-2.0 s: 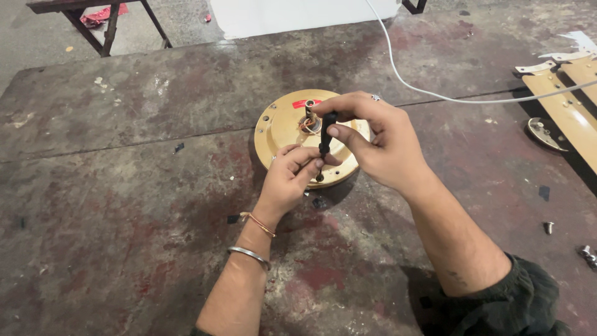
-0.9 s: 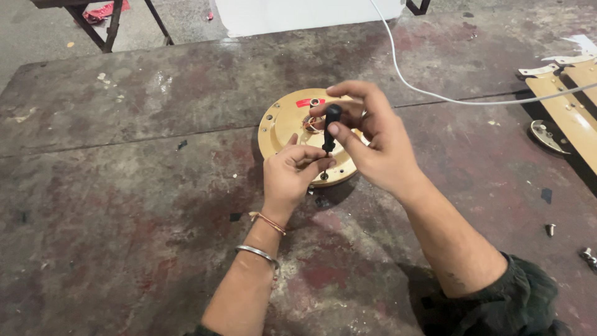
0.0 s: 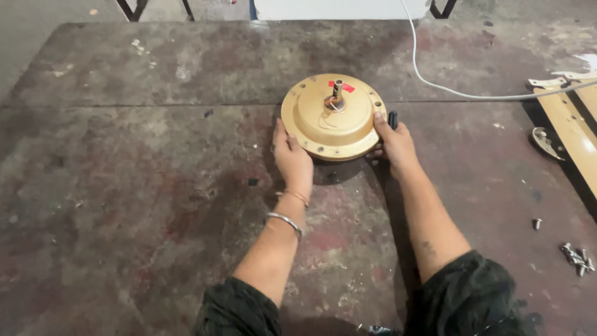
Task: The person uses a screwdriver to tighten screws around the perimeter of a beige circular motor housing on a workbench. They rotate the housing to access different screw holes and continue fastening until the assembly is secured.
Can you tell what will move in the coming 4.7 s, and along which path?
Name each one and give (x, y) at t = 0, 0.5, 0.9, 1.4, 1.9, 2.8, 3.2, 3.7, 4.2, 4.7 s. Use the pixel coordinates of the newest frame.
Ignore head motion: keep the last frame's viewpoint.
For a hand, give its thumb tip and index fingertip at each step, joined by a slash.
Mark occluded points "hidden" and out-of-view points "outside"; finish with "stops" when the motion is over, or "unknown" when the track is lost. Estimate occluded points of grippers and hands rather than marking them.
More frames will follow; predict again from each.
beige circular motor housing: (333, 118) (334, 118) (334, 117) (330, 112) (307, 116) (279, 125) (276, 122) (302, 97) (339, 98) (361, 110)
black-handled screwdriver: (393, 126) (391, 139) (390, 140) (386, 134) (320, 176) (231, 143) (247, 116) (322, 86) (393, 103) (428, 128)
left hand: (291, 134)/(280, 119) (289, 134)/(281, 118) (291, 136)/(282, 119) (267, 138)/(275, 122) (297, 154)/(309, 137) (284, 148)/(306, 129) (330, 155)/(329, 137) (310, 149)/(318, 142) (306, 148)/(303, 131) (307, 152)/(307, 128)
right hand: (378, 115)/(377, 128) (374, 119)/(371, 121) (378, 119)/(374, 120) (355, 125)/(376, 141) (299, 161)/(317, 165) (254, 154)/(249, 136) (261, 137)/(257, 109) (309, 105)/(318, 63) (362, 104)/(383, 80) (403, 122)/(419, 132)

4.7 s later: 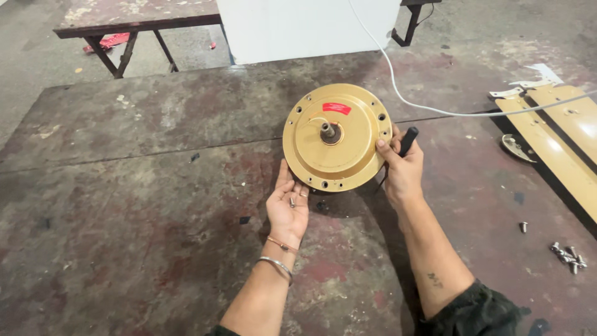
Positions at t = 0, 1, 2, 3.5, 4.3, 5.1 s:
beige circular motor housing: (338, 137) (310, 146) (324, 139) stops
black-handled screwdriver: (404, 147) (369, 154) (296, 208) (255, 169) (272, 177) (313, 195)
small silver screw: (292, 203) (316, 230) hidden (394, 209) (432, 216) hidden
left hand: (291, 183)/(288, 159) (260, 176)/(252, 153) (269, 172)/(262, 154) (375, 208)/(387, 207) (311, 202)/(321, 188) (302, 199)/(304, 189)
right hand: (379, 144)/(396, 152) (356, 166)/(359, 160) (308, 221)/(311, 207) (244, 188)/(247, 188) (294, 199)/(299, 175) (332, 204)/(324, 191)

